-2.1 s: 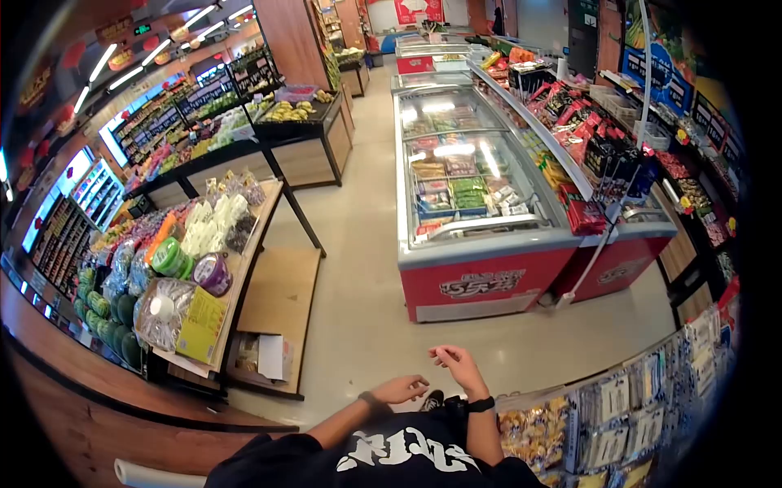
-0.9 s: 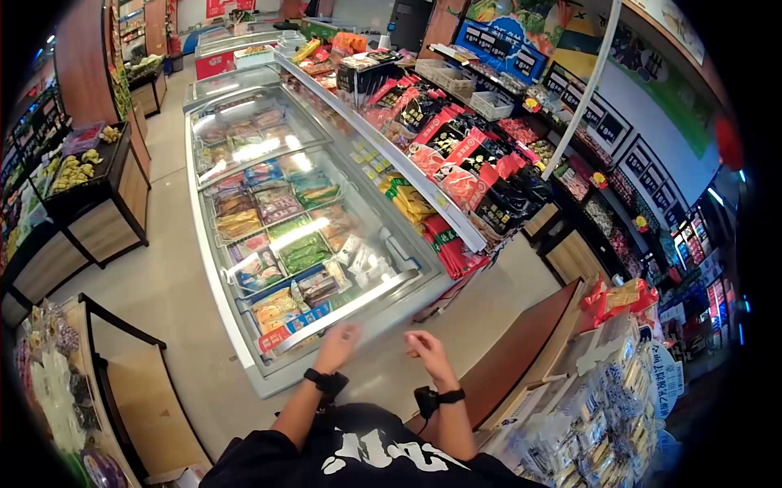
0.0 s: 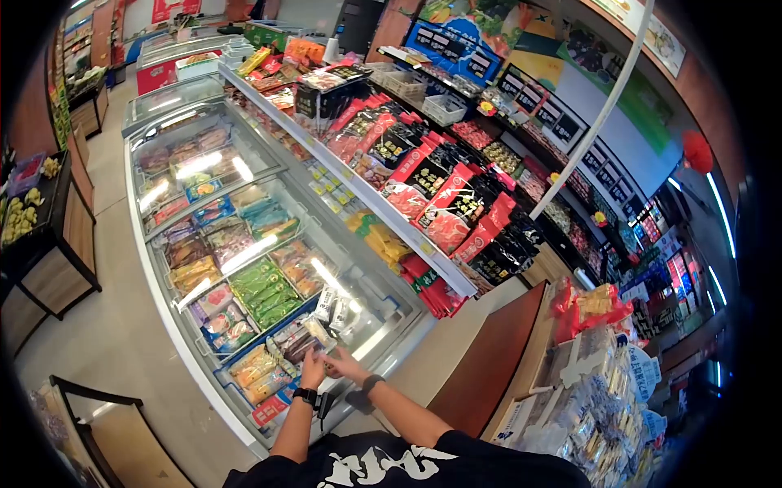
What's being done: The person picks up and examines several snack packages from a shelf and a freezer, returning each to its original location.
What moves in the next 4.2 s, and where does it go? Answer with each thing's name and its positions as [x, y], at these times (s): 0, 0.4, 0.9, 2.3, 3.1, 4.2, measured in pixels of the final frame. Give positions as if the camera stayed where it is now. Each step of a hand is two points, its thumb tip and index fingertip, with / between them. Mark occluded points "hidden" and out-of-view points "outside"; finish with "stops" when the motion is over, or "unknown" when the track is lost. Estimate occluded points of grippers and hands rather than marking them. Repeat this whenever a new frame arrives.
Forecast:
white wrapped snack bread packet: [320, 333] [318, 331] [341, 357] outside hidden hidden
left hand: [322, 354]/[311, 346] [322, 347]/[310, 337] [346, 361]/[343, 358] outside unknown
right hand: [321, 354]/[333, 348] [321, 344]/[328, 339] [352, 361]/[345, 351] outside unknown

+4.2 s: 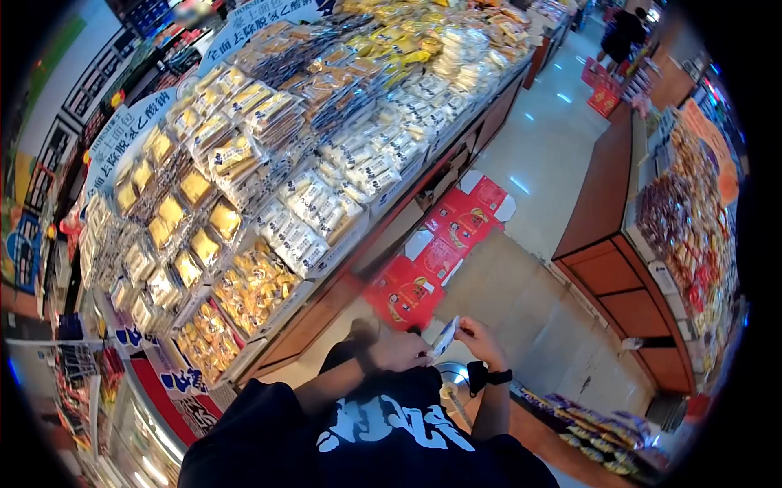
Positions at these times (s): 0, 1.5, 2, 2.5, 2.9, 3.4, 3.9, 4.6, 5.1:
white wrapped snack bread packet: [445, 338] [323, 220] [338, 207] [335, 200] hidden hidden hidden hidden hidden
left hand: [428, 362]/[424, 359] [336, 231]/[318, 223] [355, 226]/[331, 218] [388, 219]/[372, 210] [399, 250]/[394, 256] [373, 411]/[379, 405] [415, 414]/[417, 407] [271, 471]/[277, 470] [284, 480]/[289, 476]
right hand: [454, 330]/[454, 329] [340, 228]/[335, 213] [355, 211]/[345, 197] [370, 207]/[358, 202] [368, 247]/[359, 250] [332, 352]/[329, 359] [294, 429]/[296, 432] [233, 473]/[236, 472] [207, 460]/[209, 455]

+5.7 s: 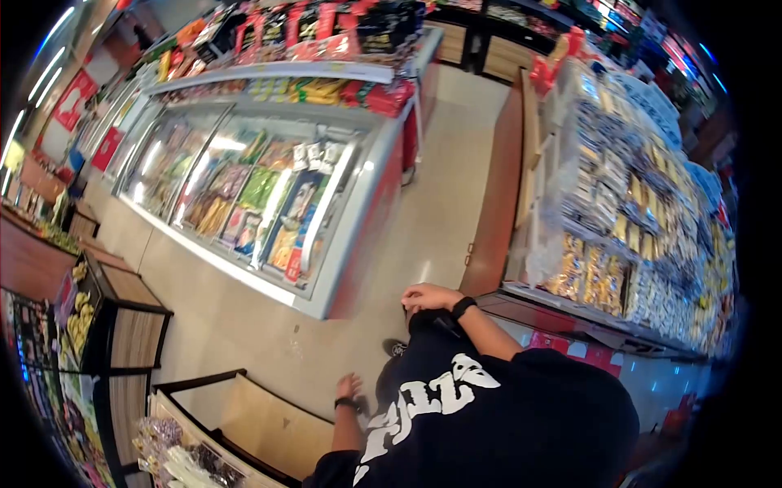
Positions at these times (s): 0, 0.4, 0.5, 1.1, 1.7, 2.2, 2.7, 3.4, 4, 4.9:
white wrapped snack bread packet: [330, 156] [330, 156] [330, 156] [330, 156] [306, 189] [312, 207] [408, 259] [454, 384] [552, 426] [591, 441]
left hand: [350, 372]/[354, 372] [338, 305]/[347, 305] [317, 285]/[326, 286] [317, 188]/[317, 188] [305, 185]/[307, 189] [302, 200]/[306, 213] [403, 250]/[403, 262] [456, 390]/[450, 388] [569, 445]/[572, 431] [606, 441]/[604, 437]
right hand: [401, 299]/[402, 301] [349, 233]/[348, 239] [336, 214]/[335, 220] [330, 139]/[329, 131] [304, 161]/[306, 162] [324, 177]/[321, 179] [426, 273]/[431, 260] [468, 409]/[477, 395] [556, 448]/[560, 440] [606, 452]/[607, 450]

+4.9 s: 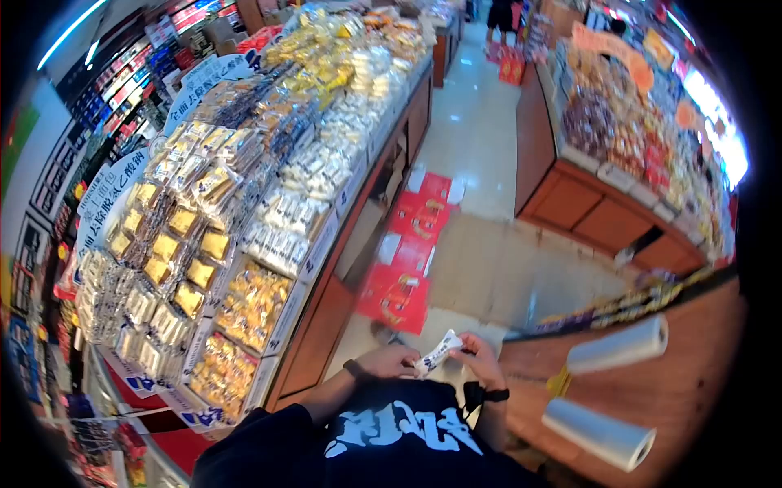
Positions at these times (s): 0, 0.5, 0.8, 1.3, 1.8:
white wrapped snack bread packet: [437, 353] [396, 232] [353, 225] [313, 212] [297, 200]
left hand: [417, 373]/[417, 365] [372, 248]/[372, 247] [341, 245]/[339, 244] [307, 234]/[304, 235] [296, 211]/[284, 220]
right hand: [451, 352]/[452, 343] [409, 235]/[411, 226] [368, 219]/[367, 212] [323, 200]/[321, 197] [307, 187]/[304, 186]

